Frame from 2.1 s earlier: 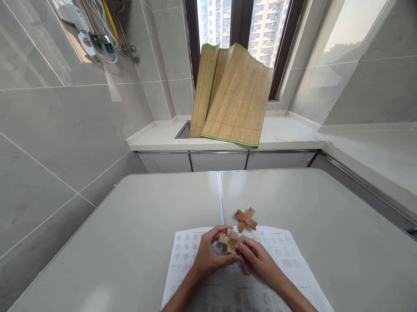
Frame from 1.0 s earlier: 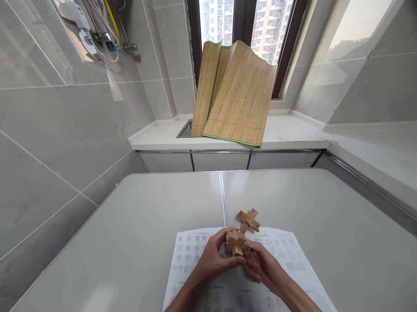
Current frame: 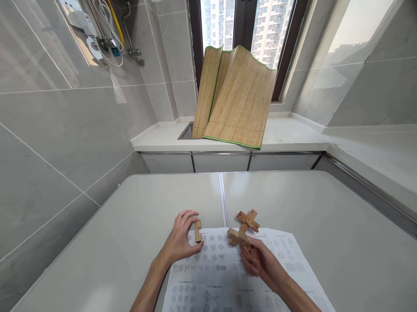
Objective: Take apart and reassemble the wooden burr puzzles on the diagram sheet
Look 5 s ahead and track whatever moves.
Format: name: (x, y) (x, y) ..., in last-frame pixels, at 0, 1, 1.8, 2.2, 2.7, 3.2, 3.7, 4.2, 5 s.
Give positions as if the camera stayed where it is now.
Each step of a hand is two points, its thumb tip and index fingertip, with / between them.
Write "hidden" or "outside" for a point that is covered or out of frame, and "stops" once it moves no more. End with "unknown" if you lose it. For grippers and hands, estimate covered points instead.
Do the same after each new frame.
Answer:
light wooden notched puzzle bar: (198, 231) (188, 232) stops
light wooden notched puzzle bar: (235, 237) (229, 244) (216, 234) (222, 246) (215, 253) (203, 245) (191, 239) stops
light wooden notched puzzle bar: (242, 238) (236, 243) (232, 243) (231, 245) (221, 248) (209, 241) (197, 234) stops
left hand: (199, 242)/(201, 224) (231, 256)/(223, 261) (215, 242)/(209, 251) (222, 262)/(214, 263) (222, 256)/(229, 245) (200, 232)/(208, 231) (225, 260)/(236, 258) (227, 258)/(235, 255) (226, 258)/(234, 253)
right hand: (247, 235)/(254, 259) (242, 241)/(242, 259) (233, 254)/(241, 262) (234, 256)/(240, 262) (236, 258)/(228, 250) (237, 252)/(230, 250) stops

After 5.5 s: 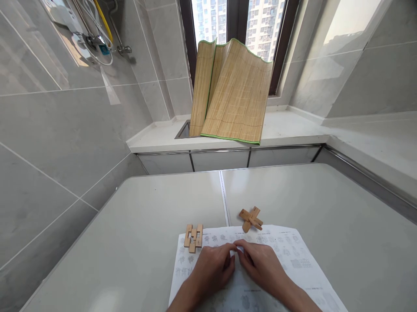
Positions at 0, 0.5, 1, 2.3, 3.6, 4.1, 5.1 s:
brown wooden slat with narrow side notch: (251, 219) (251, 219) (251, 219) (231, 250) (232, 253) (230, 256) (242, 242)
brown wooden slat with wide side notch: (254, 213) (254, 213) (254, 213) (224, 251) (233, 256) (231, 250) (223, 238)
brown wooden slat with closed slot: (247, 217) (247, 217) (247, 217) (235, 252) (235, 249) (234, 253) (223, 238)
left hand: (230, 258)/(238, 254) (230, 259)/(238, 254) (231, 259)/(238, 258) (242, 277)/(229, 232) (237, 275)/(229, 238) (233, 268)/(227, 233) (227, 248)/(214, 220)
right hand: (242, 250)/(235, 251) (243, 250)/(235, 252) (250, 230)/(249, 220) (243, 241)/(236, 245) (239, 248)/(236, 250) (239, 256)/(235, 249) (240, 251)/(239, 226)

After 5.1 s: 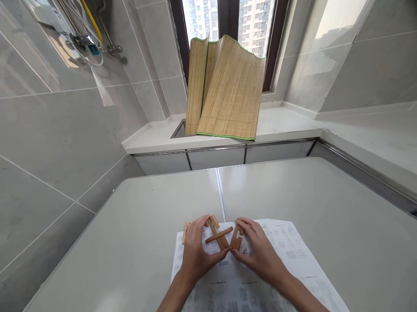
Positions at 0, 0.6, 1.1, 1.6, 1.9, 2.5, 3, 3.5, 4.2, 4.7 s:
brown wooden slat with wide side notch: (219, 234) (222, 235) (226, 242) (224, 239) (224, 237) (226, 250) (227, 250) (229, 253) (233, 250) (226, 238)
brown wooden slat with closed slot: (219, 235) (221, 237) (225, 245) (225, 249) (225, 253) (236, 255) (236, 257) (240, 258) (246, 254) (254, 236)
left hand: (224, 244)/(210, 217) (229, 249)/(210, 219) (231, 263)/(217, 223) (230, 259)/(219, 224) (230, 255)/(221, 224) (231, 263)/(231, 240) (218, 247)/(226, 248) (219, 249)/(227, 249) (220, 249)/(227, 252) (218, 241)/(222, 243)
right hand: (236, 246)/(235, 223) (237, 242)/(231, 227) (236, 243)/(235, 244) (235, 246)/(238, 248) (235, 249)/(240, 251) (241, 236)/(241, 244) (236, 256)/(233, 250) (244, 261)/(239, 252) (244, 248)/(243, 245) (252, 229)/(247, 224)

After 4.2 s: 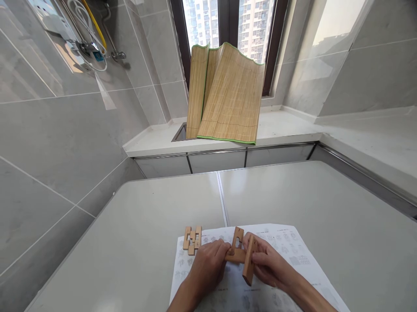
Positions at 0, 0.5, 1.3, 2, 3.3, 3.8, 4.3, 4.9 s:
brown wooden slat with wide side notch: (236, 256) (228, 243) (229, 242) hidden (195, 243) stops
brown wooden slat with closed slot: (249, 259) (257, 241) (247, 243) (225, 247) (212, 236) stops
left hand: (223, 254)/(230, 257) (220, 246)/(224, 248) (231, 250)/(225, 245) (231, 255)/(234, 243) (232, 263)/(240, 267) (227, 260)/(236, 265) (227, 262)/(237, 266) (230, 264)/(237, 268)
right hand: (248, 254)/(246, 251) (255, 234)/(250, 228) (250, 239)/(243, 230) (243, 252)/(228, 251) (243, 249)/(234, 252) (241, 249)/(234, 252) (242, 248)/(235, 254) (241, 249)/(235, 256)

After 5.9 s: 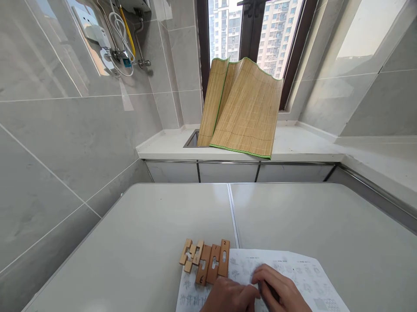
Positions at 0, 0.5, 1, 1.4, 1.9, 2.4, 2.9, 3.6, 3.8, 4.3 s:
light wooden notched puzzle bar: (186, 251) (186, 251) (186, 251) hidden hidden hidden hidden (250, 276) (255, 274) (255, 272)
light wooden notched puzzle bar: (190, 258) (190, 258) (190, 258) (195, 252) hidden hidden hidden (264, 277) stops
light wooden notched puzzle bar: (198, 252) (198, 252) (198, 252) (200, 253) (196, 253) (255, 281) (271, 282) (273, 275) (273, 269) (276, 268)

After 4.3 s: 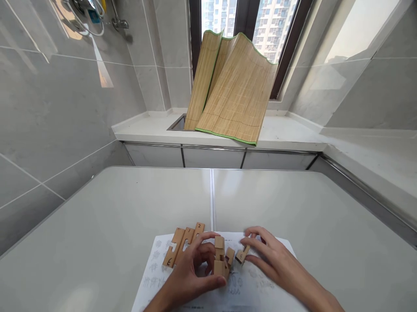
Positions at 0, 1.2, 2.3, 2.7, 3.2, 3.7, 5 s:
light wooden notched puzzle bar: (220, 257) (226, 262) (228, 267) (220, 256) (216, 265) stops
light wooden notched puzzle bar: (229, 259) (229, 259) (229, 259) (229, 259) (229, 259) (231, 270) (230, 261)
light wooden notched puzzle bar: (244, 253) (228, 257) (227, 261) (237, 256) (240, 241) (237, 243) (240, 249)
left hand: (228, 285)/(220, 237) (237, 286)/(224, 243) (239, 295)/(226, 253) (227, 273)/(216, 238) (224, 286)/(219, 246) (231, 291)/(229, 271) (229, 270)/(231, 264)
right hand: (250, 255)/(240, 245) (241, 262)/(233, 253) (240, 267)/(234, 262) (250, 254)/(242, 254) (251, 244)/(244, 242) (250, 247)/(243, 243) (251, 250)/(241, 249)

